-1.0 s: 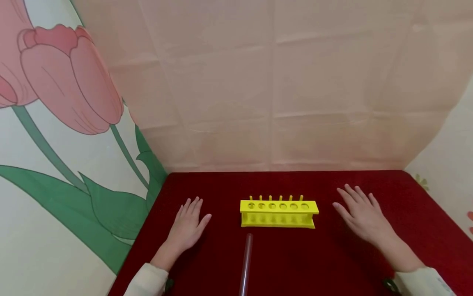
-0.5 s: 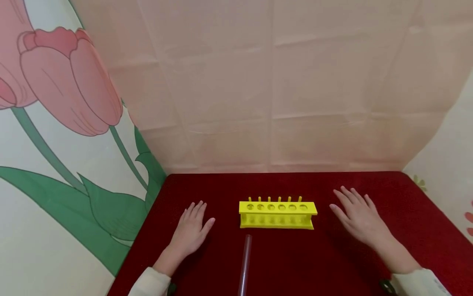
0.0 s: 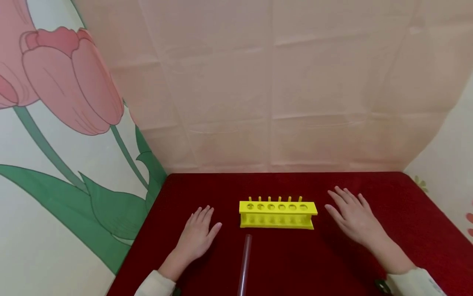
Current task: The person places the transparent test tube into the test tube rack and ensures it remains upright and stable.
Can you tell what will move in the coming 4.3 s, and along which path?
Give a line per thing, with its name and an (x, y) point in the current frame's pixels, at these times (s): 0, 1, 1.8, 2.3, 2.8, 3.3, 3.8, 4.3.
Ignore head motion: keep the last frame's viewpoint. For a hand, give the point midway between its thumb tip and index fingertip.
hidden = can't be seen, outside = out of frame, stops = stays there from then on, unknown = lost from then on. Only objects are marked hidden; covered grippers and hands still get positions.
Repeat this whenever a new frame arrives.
right hand: (337, 199) (328, 203) (321, 203) (318, 203) stops

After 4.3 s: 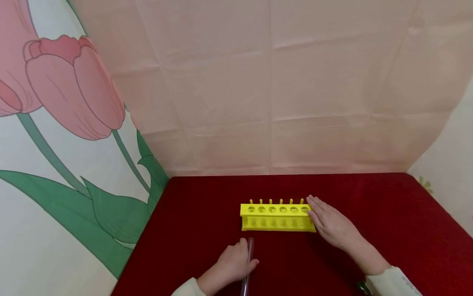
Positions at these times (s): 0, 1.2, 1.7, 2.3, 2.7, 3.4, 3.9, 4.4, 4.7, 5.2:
transparent test tube: (248, 269) (247, 269) (248, 268) (248, 264) (247, 263) (248, 260) (249, 257) (251, 253) (253, 249) (255, 243)
left hand: (261, 256) (262, 256) (264, 256) (266, 250) (265, 247) (266, 242) (267, 238) (269, 235) (269, 232) (271, 227)

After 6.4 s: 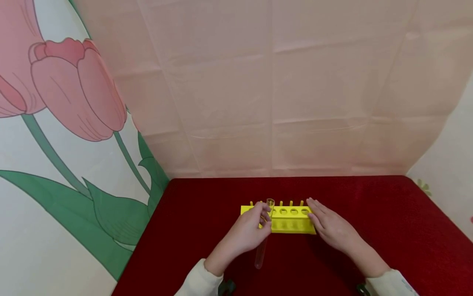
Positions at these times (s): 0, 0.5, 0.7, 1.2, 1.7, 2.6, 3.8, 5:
transparent test tube: (265, 234) (268, 230) (270, 228) (273, 224) (277, 221) (284, 215) (290, 207) (297, 199)
left hand: (280, 218) (284, 216) (286, 214) (288, 208) (291, 206) (300, 201) (305, 193) (312, 184)

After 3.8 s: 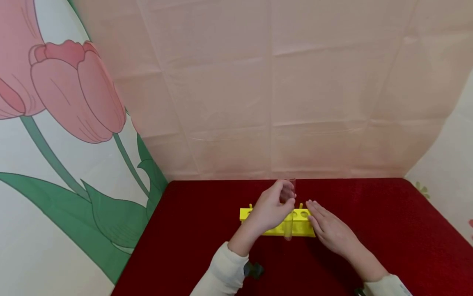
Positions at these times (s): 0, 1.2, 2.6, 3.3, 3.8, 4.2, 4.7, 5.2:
transparent test tube: (290, 209) (297, 201) (304, 192) (307, 192) (307, 194) (306, 195) (307, 197) (307, 200)
left hand: (305, 195) (311, 187) (318, 180) (320, 180) (321, 181) (320, 183) (321, 185) (321, 187)

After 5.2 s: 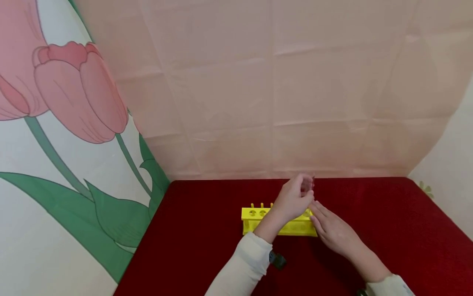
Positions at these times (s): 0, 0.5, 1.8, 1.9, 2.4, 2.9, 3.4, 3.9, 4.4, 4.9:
left hand: (323, 187) (323, 189) (324, 195) stops

